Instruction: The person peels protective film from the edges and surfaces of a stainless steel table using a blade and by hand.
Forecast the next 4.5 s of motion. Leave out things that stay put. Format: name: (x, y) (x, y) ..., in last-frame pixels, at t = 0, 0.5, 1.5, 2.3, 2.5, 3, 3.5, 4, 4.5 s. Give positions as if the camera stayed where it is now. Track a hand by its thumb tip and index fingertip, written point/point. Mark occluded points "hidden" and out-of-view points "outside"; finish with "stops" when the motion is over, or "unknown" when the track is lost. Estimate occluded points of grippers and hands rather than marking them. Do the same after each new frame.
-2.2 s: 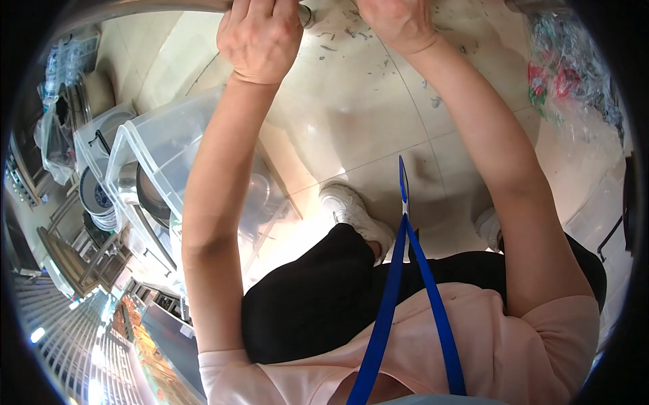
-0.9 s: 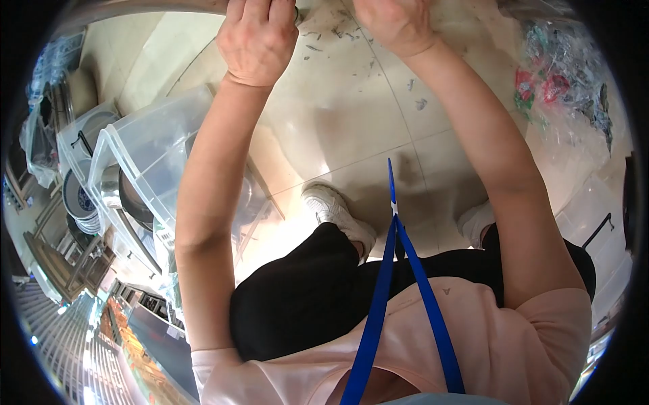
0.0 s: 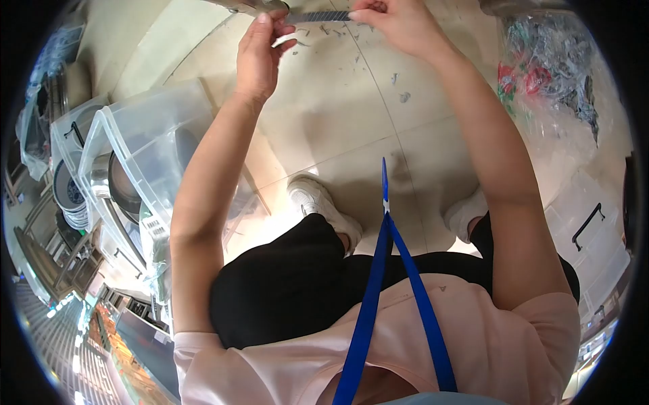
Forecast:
silver utility knife blade: (318, 16) (315, 28) hidden outside outside outside outside outside outside
left hand: (270, 17)/(286, 15) (329, 30)/(332, 29) outside outside outside outside outside outside outside
right hand: (355, 14)/(361, 12) (353, 39)/(351, 35) outside outside outside outside outside outside outside

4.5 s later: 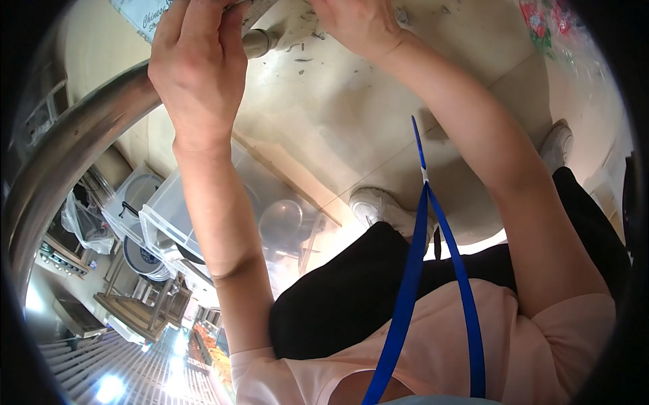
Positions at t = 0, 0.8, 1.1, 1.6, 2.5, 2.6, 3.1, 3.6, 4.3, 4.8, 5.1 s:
silver utility knife blade: (256, 9) (255, 19) (259, 17) (261, 5) (256, 5) (260, 9) (321, 17) (339, 6) (203, 100) (199, 82) (213, 71)
left hand: (239, 5)/outside (236, 18)/(238, 13) (227, 18)/(233, 16) (245, 5)/outside (236, 19)/(239, 15) (229, 24)/(232, 20) (273, 28)/(244, 17) (335, 63)/(333, 63) (217, 102)/(199, 102) (229, 65)/(232, 64) (238, 53)/(242, 55)
right hand: outside (279, 15)/(284, 10) (284, 14)/(286, 10) outside outside (294, 1)/outside (341, 51)/(349, 42) (352, 56)/(360, 51) (210, 79)/(203, 72) (196, 93)/(185, 98) (207, 78)/(194, 91)

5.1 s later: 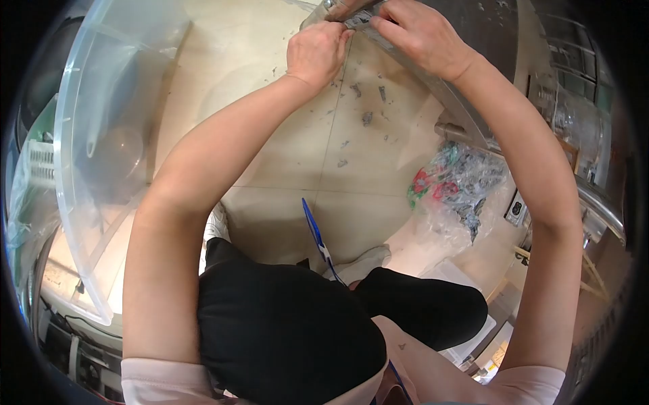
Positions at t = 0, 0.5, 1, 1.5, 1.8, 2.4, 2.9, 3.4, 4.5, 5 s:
silver utility knife blade: (357, 21) (361, 25) (374, 27) (359, 12) (357, 13) (360, 51) (371, 52) (375, 49) stops
left hand: (351, 33)/(342, 33) (352, 35)/(349, 33) (353, 30)/(350, 27) (348, 25)/(340, 27) (347, 26)/(342, 27) (349, 59)/(343, 58) (364, 49)/(368, 53) (361, 42)/(366, 44) stops
right hand: (390, 34)/(383, 24) (397, 42)/(379, 24) (417, 47)/(404, 28) (394, 18)/outside (390, 17)/(379, 0) (390, 34)/(392, 55) (396, 63)/(393, 64) (393, 58)/(389, 58) stops

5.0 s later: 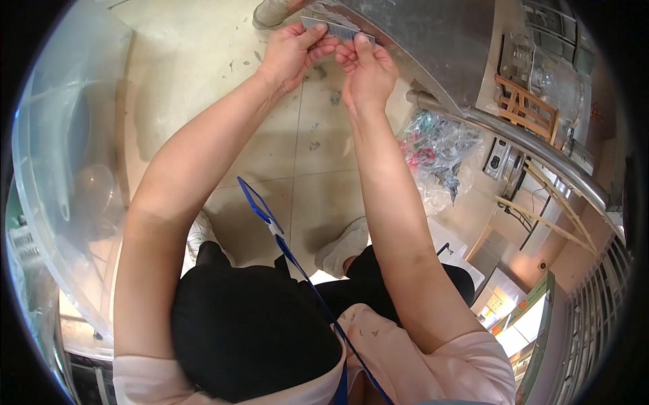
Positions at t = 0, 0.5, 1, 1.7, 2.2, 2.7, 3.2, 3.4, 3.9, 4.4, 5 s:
silver utility knife blade: (339, 30) (341, 28) (336, 29) (338, 27) (318, 37) (305, 28) (308, 5) (309, 18) (302, 24) (301, 11) (331, 25)
left hand: (322, 25)/(327, 29) (323, 23)/(329, 28) (324, 19)/(325, 26) (322, 20)/(325, 28) (303, 31)/(309, 37) (285, 22)/(287, 26) (302, 18)/(296, 11) (283, 23)/(280, 22) (286, 21)/(283, 13) (300, 18)/(297, 13) (312, 27)/(308, 23)
right hand: (363, 36)/(357, 41) (363, 37)/(359, 41) (356, 40)/(349, 40) (363, 36)/(355, 38) (357, 59)/(360, 59) (354, 40)/(331, 26) (342, 22)/(329, 5) (349, 13)/(340, 4) (329, 10)/(320, 12) (316, 9)/(307, 9) (364, 19)/(361, 22)

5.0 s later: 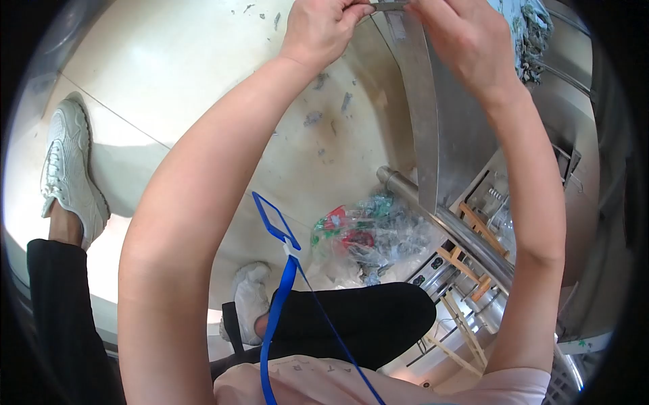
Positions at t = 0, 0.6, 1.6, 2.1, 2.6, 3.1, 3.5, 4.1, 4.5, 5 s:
silver utility knife blade: (388, 6) (391, 59) (375, 44) (377, 39) (372, 35) (374, 47) (372, 41) (386, 41) (430, 65) (432, 57)
left hand: (364, 5)/(362, 1) (363, 53)/(370, 63) (364, 43)/(368, 50) (368, 39)/(373, 48) (363, 33)/(366, 39) (361, 43)/(362, 53) (364, 38)/(362, 50) (374, 38)/(381, 47) (400, 56)/(419, 67) (398, 49)/(417, 58)
right hand: (432, 14)/(431, 9) (432, 89)/(425, 65) (395, 51)/(377, 68) (397, 42)/(378, 55) (393, 39)/(371, 49) (388, 51)/(368, 64) (389, 45)/(369, 59) (400, 48)/(384, 63) (451, 70)/(436, 80) (449, 55)/(437, 71)

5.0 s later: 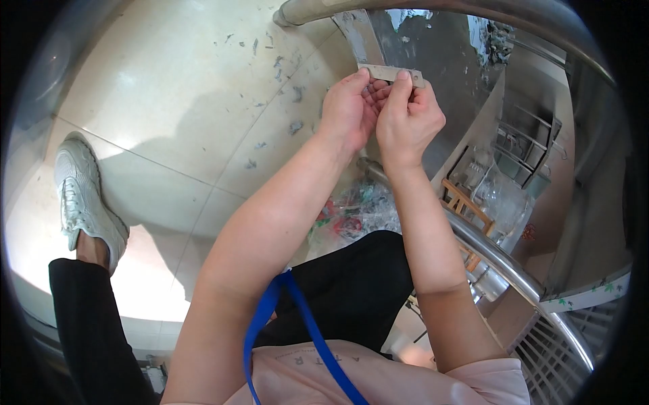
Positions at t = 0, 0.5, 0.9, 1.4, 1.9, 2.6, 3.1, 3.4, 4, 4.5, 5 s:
silver utility knife blade: (389, 74) (388, 81) (387, 78) (385, 72) (382, 66) (362, 27) (360, 49) (391, 98) (533, 162) (361, 169) (367, 85)
left hand: (361, 69)/(377, 75) (360, 71)/(377, 79) (357, 64)/(376, 76) (356, 60)/(374, 72) (352, 54)/(365, 64) (336, 21)/(350, 32) (304, 17)/(316, 26) (346, 69)/(355, 81) unknown
right hand: (401, 74)/(393, 87) (401, 80)/(389, 90) (399, 77)/(388, 86) (397, 72)/(390, 82) (396, 65)/(386, 75) (382, 28)/(376, 39) (381, 53)/(377, 62) (416, 103)/(401, 116) (542, 169)/(531, 170) (376, 166)/(379, 173) (381, 89)/(375, 95)

